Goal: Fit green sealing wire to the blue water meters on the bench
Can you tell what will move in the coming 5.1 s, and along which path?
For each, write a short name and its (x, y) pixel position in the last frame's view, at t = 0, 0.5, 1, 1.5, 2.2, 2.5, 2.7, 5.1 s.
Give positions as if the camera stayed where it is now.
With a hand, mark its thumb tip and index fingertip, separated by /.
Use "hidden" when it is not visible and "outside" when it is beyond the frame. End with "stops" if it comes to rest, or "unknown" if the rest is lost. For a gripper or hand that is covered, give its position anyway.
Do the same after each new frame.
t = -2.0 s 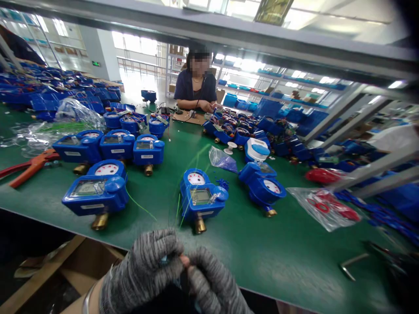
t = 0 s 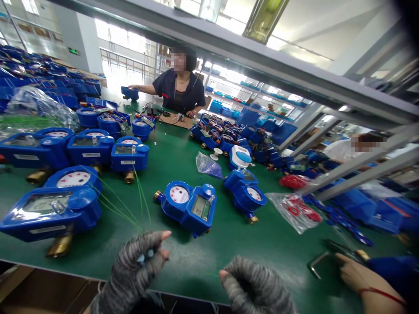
bunch of green sealing wires: (141, 231) (165, 253) (133, 228) (134, 228) (134, 228) (134, 228) (134, 227) hidden
green sealing wire with blue seal: hidden (190, 277) (224, 254) (222, 253) (219, 254) (218, 252) (216, 251) hidden
left hand: (164, 248)/(165, 232) (174, 275)/(175, 273) (157, 234)/(153, 228) (157, 235)/(152, 229) (155, 236)/(151, 229) stops

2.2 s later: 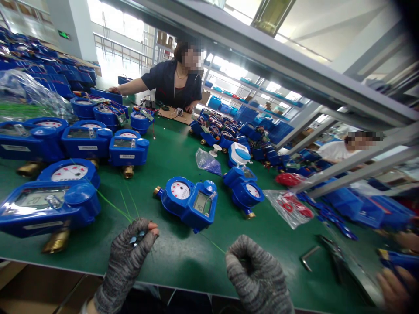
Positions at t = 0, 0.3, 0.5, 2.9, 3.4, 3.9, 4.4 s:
bunch of green sealing wires: (134, 224) (135, 224) (135, 223) hidden hidden (183, 240) (172, 236)
green sealing wire with blue seal: (221, 249) (220, 248) (218, 247) hidden hidden (215, 262) (209, 262)
right hand: (227, 256)/(229, 261) (224, 252)/(226, 255) (223, 251)/(224, 254) outside outside (215, 268)/(216, 255) (207, 268)/(210, 254)

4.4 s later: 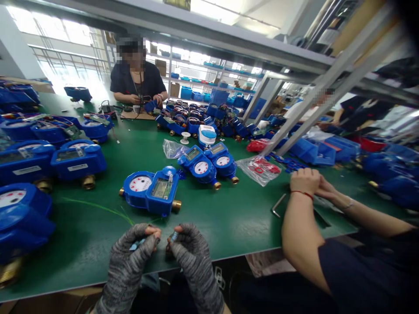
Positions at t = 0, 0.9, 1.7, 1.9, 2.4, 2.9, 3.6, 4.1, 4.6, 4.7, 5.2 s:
bunch of green sealing wires: (131, 227) (128, 229) (128, 227) (127, 228) (128, 227) (132, 227) (143, 228) stops
green sealing wire with blue seal: (173, 237) (171, 238) (170, 239) (170, 240) (170, 239) (169, 239) (163, 235) (165, 240) (159, 230) (160, 230) (162, 228)
left hand: (158, 235)/(154, 231) (156, 238)/(151, 234) (156, 239)/(151, 236) (155, 238)/(150, 234) (156, 236)/(152, 234) (159, 238)/(153, 236) (163, 241)/(160, 239) (165, 235)/(166, 246) (165, 233)/(165, 237) stops
right hand: (170, 243)/(175, 231) (168, 244)/(173, 233) (167, 246)/(173, 234) (166, 246)/(173, 234) (167, 244)/(173, 234) (168, 243)/(172, 232) (163, 250)/(164, 242) (179, 240)/(171, 266) (166, 245)/(169, 266) (169, 241)/(168, 264) (172, 230)/(164, 247)

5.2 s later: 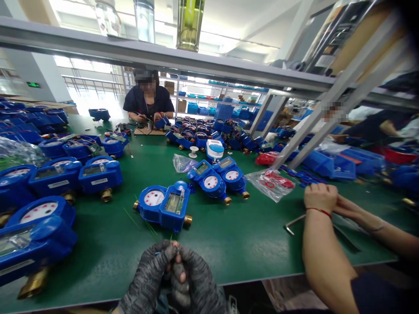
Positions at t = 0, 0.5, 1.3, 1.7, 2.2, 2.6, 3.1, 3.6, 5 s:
blue water meter: (164, 206) (164, 206) (164, 206) (164, 206) (164, 206) (159, 215) (150, 204) stops
bunch of green sealing wires: (157, 241) (154, 240) (148, 236) (147, 234) (147, 231) (106, 232) (101, 200) (107, 214) hidden
green sealing wire with blue seal: (174, 244) (172, 242) (170, 245) (171, 243) (171, 241) (123, 212) stops
left hand: (176, 246)/(177, 257) (174, 244)/(173, 258) (171, 240)/(170, 256) (171, 236)/(168, 255) (171, 234)/(169, 255) (139, 236)/(133, 226) (130, 208)/(130, 199) (112, 226)/(134, 214) unknown
right hand: (185, 247)/(176, 266) (185, 248)/(175, 240) (179, 250)/(170, 257) (176, 246)/(166, 253) (177, 239)/(167, 250) (179, 209)/(182, 190) (152, 220)/(166, 199) (134, 253)/(131, 232) (198, 241)/(205, 236)

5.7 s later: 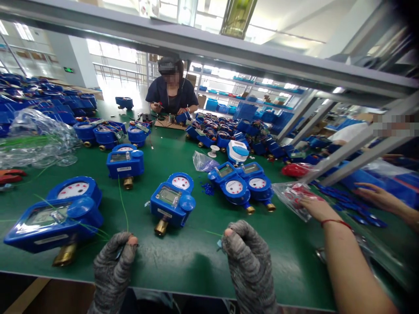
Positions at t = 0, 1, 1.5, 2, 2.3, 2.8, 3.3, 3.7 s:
bunch of green sealing wires: (115, 237) hidden hidden hidden (148, 245) (169, 273) (176, 289) (177, 281)
green sealing wire with blue seal: (219, 240) (214, 237) (213, 237) (212, 237) (201, 224) (196, 225) (209, 263) (212, 268)
right hand: (228, 231)/(229, 232) (221, 228)/(225, 230) (222, 228)/(224, 230) (219, 226)/(222, 232) (203, 222)/(207, 232) (195, 229)/(195, 226) (203, 277)/(202, 258) (210, 275)/(208, 258)

